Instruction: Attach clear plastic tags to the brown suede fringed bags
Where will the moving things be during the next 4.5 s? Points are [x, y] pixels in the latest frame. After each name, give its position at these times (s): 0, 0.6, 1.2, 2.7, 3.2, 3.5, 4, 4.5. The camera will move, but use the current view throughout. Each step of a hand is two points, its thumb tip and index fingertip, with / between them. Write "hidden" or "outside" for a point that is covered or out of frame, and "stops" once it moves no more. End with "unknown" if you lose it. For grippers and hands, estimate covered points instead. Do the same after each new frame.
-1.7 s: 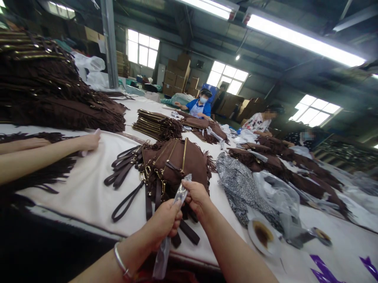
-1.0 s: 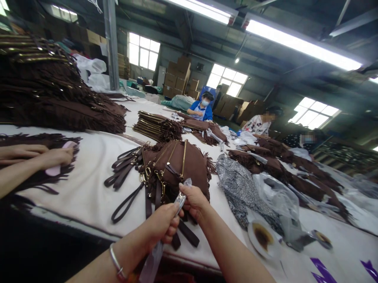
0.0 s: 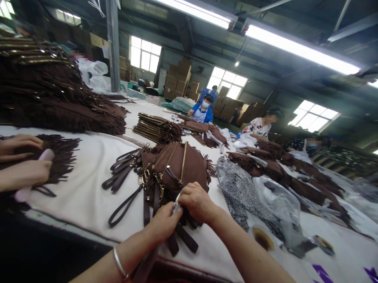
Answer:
long clear plastic sleeve: [172, 218] [170, 218] [171, 217] hidden hidden hidden [178, 202] [170, 207]

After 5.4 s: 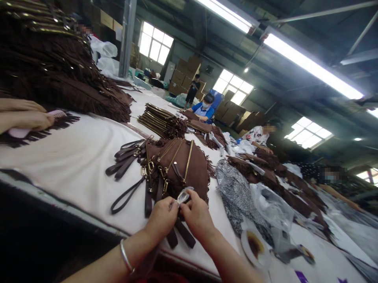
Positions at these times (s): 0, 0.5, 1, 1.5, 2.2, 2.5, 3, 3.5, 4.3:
brown suede fringed bag: [193, 167] [195, 168] [196, 169] [194, 169] [200, 170] [207, 174] [220, 152] [182, 157] [185, 157]
long clear plastic sleeve: [179, 202] [175, 214] [177, 215] [179, 215] [179, 212] [188, 224] [210, 195] [198, 180] [202, 189]
left hand: [177, 202]/[178, 210] [181, 206]/[181, 212] [183, 210]/[182, 222] [184, 212]/[183, 224] [188, 221]/[185, 228] [190, 194]/[196, 185] [215, 174]/[212, 180] [193, 190]/[193, 192] [204, 194]/[202, 196]
right hand: [184, 205]/[182, 197] [185, 210]/[188, 202] [181, 211]/[183, 212] [186, 206]/[179, 206] [203, 196]/[193, 198] [204, 196]/[204, 198] [226, 169]/[223, 174] [209, 179]/[207, 180] [199, 196]/[192, 203]

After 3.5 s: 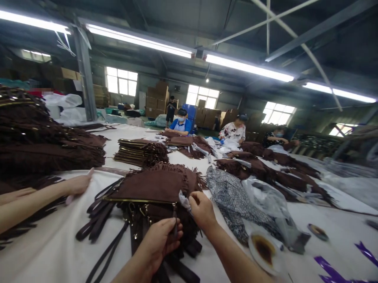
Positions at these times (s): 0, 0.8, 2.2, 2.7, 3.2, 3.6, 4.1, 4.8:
brown suede fringed bag: [157, 187] [159, 187] hidden hidden hidden [151, 189] stops
long clear plastic sleeve: [185, 202] [189, 212] stops
small clear plastic tag: hidden hidden hidden hidden [234, 205] [182, 236] [183, 239] [178, 248]
left hand: [176, 219]/[178, 221] [187, 220]/[189, 221] unknown
right hand: [189, 199]/[189, 201] [182, 224]/[177, 236] unknown

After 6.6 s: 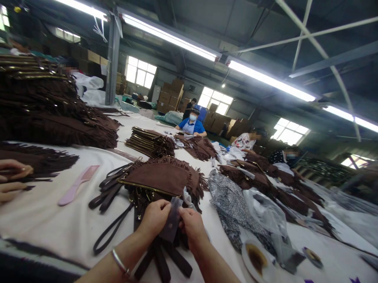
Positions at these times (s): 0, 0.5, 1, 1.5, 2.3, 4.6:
small clear plastic tag: [172, 219] [173, 213] [173, 215] [173, 203] [173, 207] [178, 206]
left hand: [172, 205]/[174, 209] [176, 202]/[176, 212] [181, 198]/[179, 207] [177, 200]/[177, 209] [174, 202]/[173, 213] [179, 208]/[177, 216]
right hand: [180, 206]/[179, 217] [179, 203]/[178, 211] [187, 205]/[181, 197] [178, 201]/[176, 203] [175, 207]/[175, 209] [262, 246]/[265, 253]

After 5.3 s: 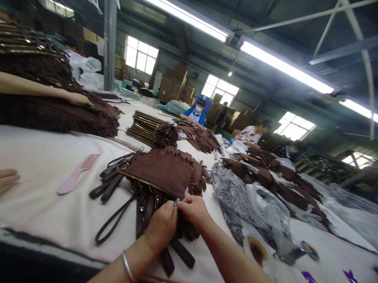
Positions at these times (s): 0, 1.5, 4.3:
left hand: [177, 207]/[179, 211] [180, 206]/[179, 214] [149, 190]/[145, 192]
right hand: [177, 203]/[182, 209] [188, 209]/[183, 212] [209, 229]/[205, 228]

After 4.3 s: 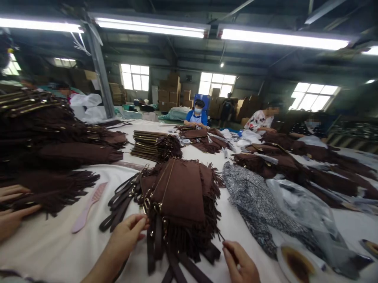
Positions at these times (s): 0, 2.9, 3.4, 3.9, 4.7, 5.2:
small clear plastic tag: hidden hidden hidden [248, 212] [201, 243] [218, 232]
right hand: [225, 250]/[222, 247] [296, 193]/[295, 195] unknown

